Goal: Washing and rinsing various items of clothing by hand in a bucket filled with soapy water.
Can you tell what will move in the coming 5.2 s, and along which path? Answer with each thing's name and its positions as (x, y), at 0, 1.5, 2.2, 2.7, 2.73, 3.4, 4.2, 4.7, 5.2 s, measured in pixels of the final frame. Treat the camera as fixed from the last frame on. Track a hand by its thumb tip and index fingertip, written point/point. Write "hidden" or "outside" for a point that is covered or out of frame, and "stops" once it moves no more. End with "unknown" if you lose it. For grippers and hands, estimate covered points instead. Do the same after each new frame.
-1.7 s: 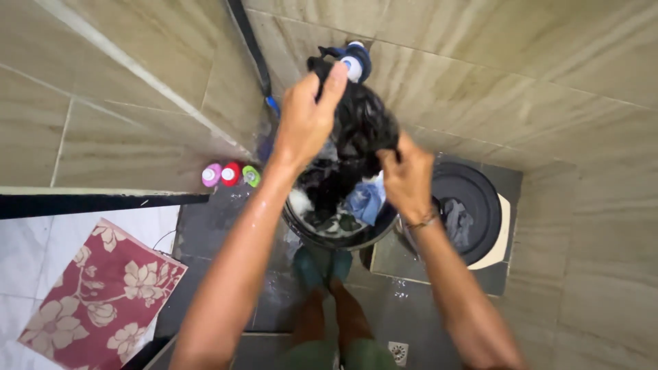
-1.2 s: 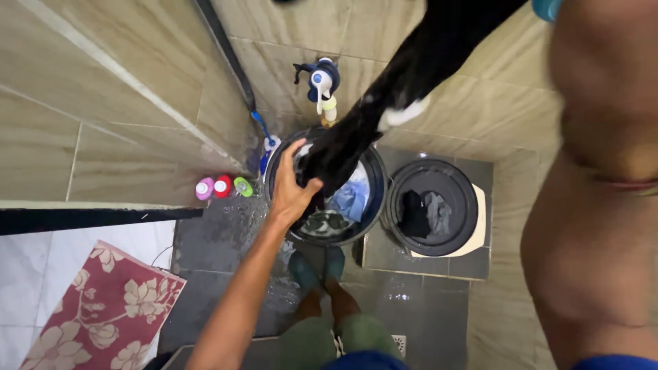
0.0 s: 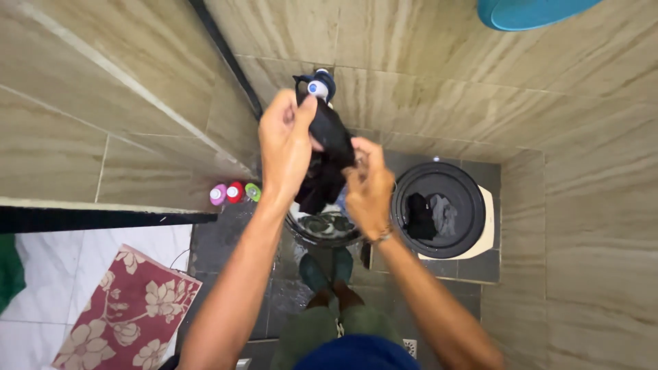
black garment with white label: (327, 149) (338, 164) (347, 172) (342, 177) (342, 180) (335, 141) (301, 187) (331, 173) (321, 175)
left hand: (312, 102)/(309, 122) (358, 106)/(336, 123) (370, 98)/(360, 96) (365, 83)/(352, 98) (366, 79)/(355, 96) (274, 55)/(295, 68) (334, 124)/(346, 138) (316, 129)/(326, 148) (308, 174)/(299, 176)
right hand: (350, 167)/(360, 142) (384, 121)/(385, 116) (367, 145)/(381, 127) (366, 123)/(383, 93) (360, 134)/(375, 108) (430, 73)/(408, 83) (333, 114)/(344, 138) (329, 135)/(339, 149) (350, 184)/(347, 168)

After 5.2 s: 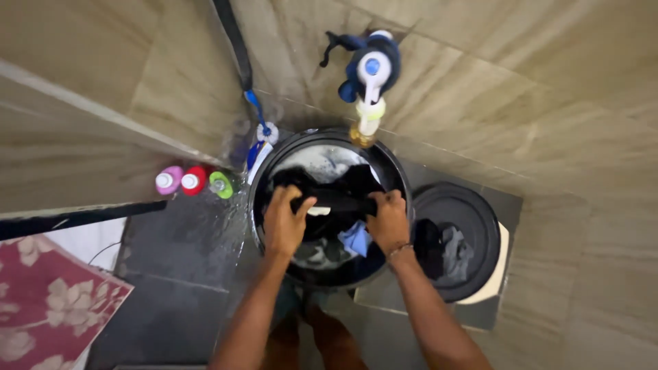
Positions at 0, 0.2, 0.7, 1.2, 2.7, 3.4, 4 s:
black garment with white label: (334, 200) (324, 196) (320, 203) (330, 212) (318, 195) (328, 216) outside
left hand: (318, 202)/(302, 200) (310, 213)/(306, 202) (303, 226)/(304, 217) (308, 218)/(304, 207) (316, 212)/(311, 187) (311, 227)/(314, 207) unknown
right hand: (370, 218)/(372, 195) (346, 227)/(340, 199) (345, 221)/(341, 210) (385, 220)/(371, 203) (340, 210)/(335, 188) (357, 225)/(348, 210) outside

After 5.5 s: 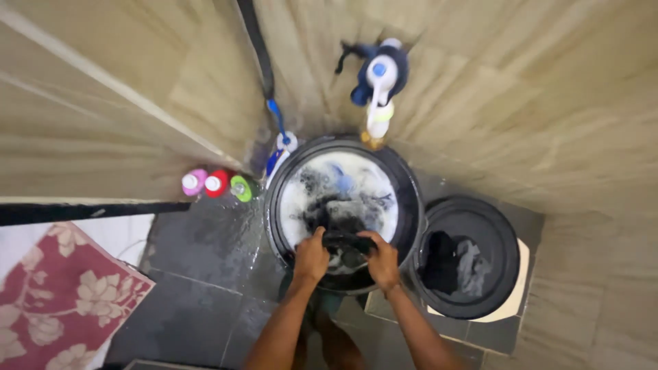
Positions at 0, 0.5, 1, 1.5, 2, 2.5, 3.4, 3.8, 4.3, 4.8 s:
black garment with white label: (344, 232) (521, 285) (405, 221) (353, 239) (352, 213) (350, 204) (350, 213) (352, 209) (351, 212) (366, 207)
left hand: (323, 247)/(323, 228) (492, 284)/(493, 243) (393, 206)/(383, 184) (347, 224)/(357, 231) (353, 210)/(359, 206) (337, 203)/(355, 215) (346, 210)/(357, 224) (348, 209)/(353, 211) (349, 198)/(358, 211) (361, 211)/(365, 215)
right hand: (371, 248)/(360, 233) (631, 277)/(605, 222) (426, 247)/(423, 201) (359, 256)/(364, 239) (375, 211)/(377, 215) (364, 216)/(369, 219) (341, 233)/(351, 229) (375, 193)/(384, 191) (353, 230)/(367, 221) (389, 195)/(407, 191)

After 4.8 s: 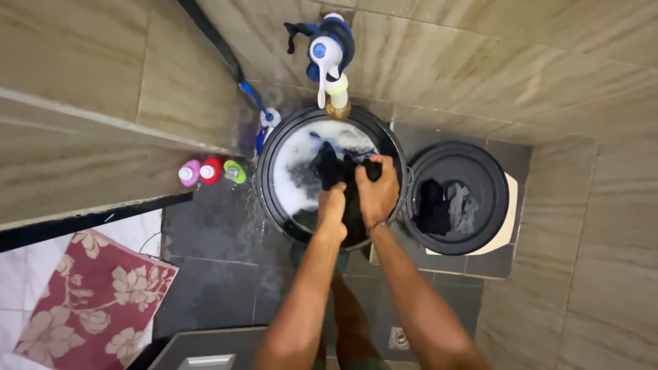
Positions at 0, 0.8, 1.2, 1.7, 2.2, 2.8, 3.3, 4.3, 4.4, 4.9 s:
black garment with white label: (342, 180) (332, 186) (335, 163) (350, 170) (332, 177) (327, 181) (326, 182) (337, 187) (345, 187) (342, 197)
left hand: (340, 183)/(345, 185) (325, 185)/(333, 182) (350, 192)/(337, 170) (349, 196)/(337, 169) (327, 170)/(338, 172) (321, 168)/(326, 168) (320, 179)/(335, 177) (328, 183)/(346, 180) (328, 180)/(346, 179) (335, 188)/(351, 190)
right hand: (358, 168)/(375, 160) (341, 190)/(342, 170) (365, 161)/(374, 139) (351, 148)/(347, 148) (333, 174)/(344, 176) (326, 184)/(337, 182) (336, 161)/(350, 165) (348, 175)/(365, 168) (334, 188)/(368, 169) (345, 176)/(356, 167)

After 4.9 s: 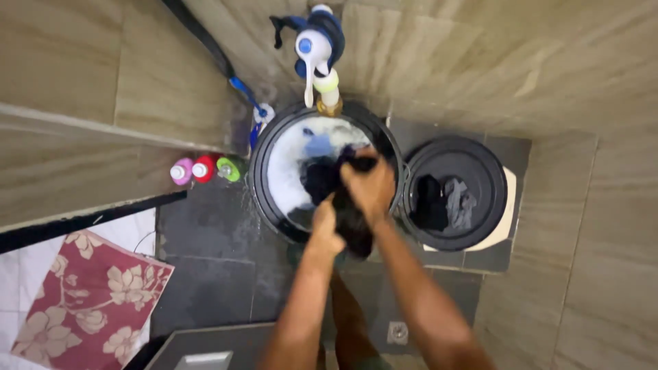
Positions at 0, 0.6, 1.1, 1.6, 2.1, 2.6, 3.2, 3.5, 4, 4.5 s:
black garment with white label: (339, 195) (344, 188) (335, 176) (331, 189) (328, 194) (327, 193) (325, 221) (356, 212) (337, 220) (335, 194)
left hand: (332, 185)/(349, 188) (358, 210)/(348, 198) (332, 195)/(323, 186) (333, 188)/(340, 186) (323, 181)/(336, 183) (323, 192)/(333, 194) (308, 186)/(325, 190) (315, 223)/(322, 225) (332, 226)/(340, 227) (299, 200)/(314, 193)
right hand: (341, 175)/(352, 166) (369, 170)/(377, 149) (339, 157)/(343, 158) (342, 178)/(351, 178) (334, 181)/(345, 170) (341, 172)/(346, 178) (339, 261)/(348, 249) (402, 130)/(416, 121) (379, 203)/(350, 209) (367, 214)/(346, 210)

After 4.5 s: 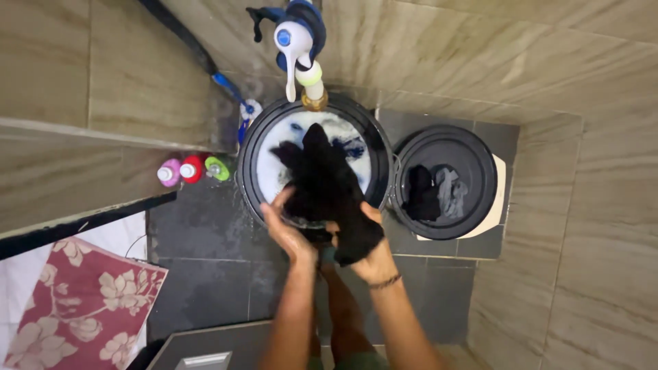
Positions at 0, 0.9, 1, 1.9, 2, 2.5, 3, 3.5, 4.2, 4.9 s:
black garment with white label: (326, 190) (321, 178) (321, 179) (337, 217) (332, 200) (324, 166) (316, 177) (327, 207) (343, 179) (336, 179)
left hand: (290, 198)/(305, 191) (329, 170)/(320, 166) (324, 162)/(311, 150) (304, 166)/(335, 167) (319, 160)/(332, 166) (329, 148)/(314, 138) (322, 152)/(300, 142) (293, 175)/(311, 179) (356, 187)/(349, 175) (341, 181)/(335, 165)
right hand: (359, 209)/(338, 206) (320, 243)/(348, 207) (323, 242)/(348, 201) (401, 238)/(333, 238) (370, 234)/(336, 239) (322, 224)/(327, 201) (324, 226)/(339, 197) (372, 200)/(363, 195) (289, 267)/(290, 264) (292, 253)/(277, 240)

